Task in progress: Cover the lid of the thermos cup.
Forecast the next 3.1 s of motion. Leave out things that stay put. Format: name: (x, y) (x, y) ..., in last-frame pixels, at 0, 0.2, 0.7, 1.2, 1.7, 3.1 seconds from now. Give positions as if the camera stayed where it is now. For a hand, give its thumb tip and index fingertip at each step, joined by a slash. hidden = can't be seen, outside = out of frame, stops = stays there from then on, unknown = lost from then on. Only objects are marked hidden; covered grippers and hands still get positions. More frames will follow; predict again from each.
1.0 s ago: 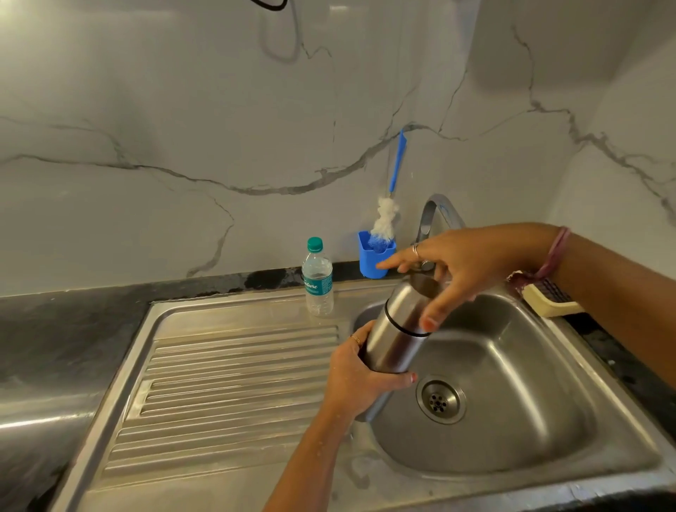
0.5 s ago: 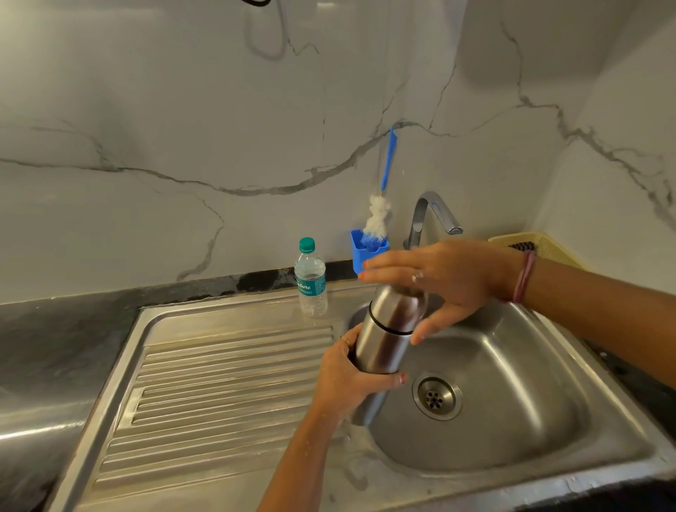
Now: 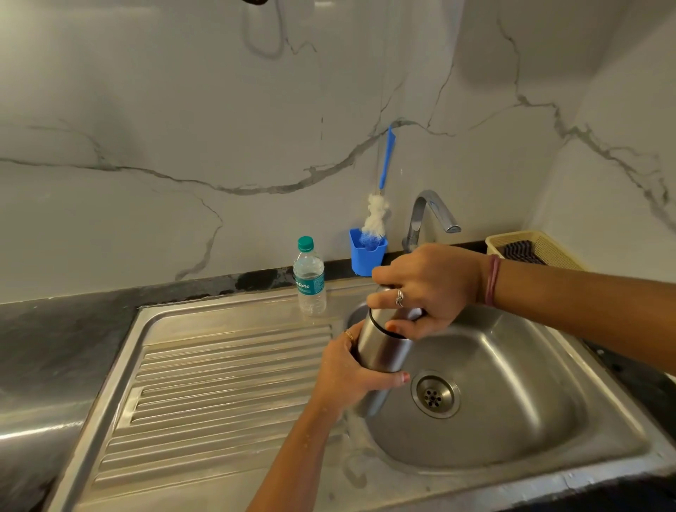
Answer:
stainless steel thermos body: (378, 365) (378, 368) (368, 369) (322, 369) (247, 323) (228, 292)
domed steel thermos lid: (397, 310) (393, 310) (376, 299) (325, 300) (241, 261) (221, 244)
left hand: (406, 380)/(386, 337) (408, 382)/(384, 340) (397, 382)/(373, 342) (342, 378)/(328, 339) (244, 327)/(234, 292) (222, 295)/(217, 269)
right hand: (381, 318)/(376, 298) (376, 310)/(375, 296) (395, 257)/(382, 252) (300, 372)/(315, 321) (223, 317)/(238, 286) (199, 286)/(222, 262)

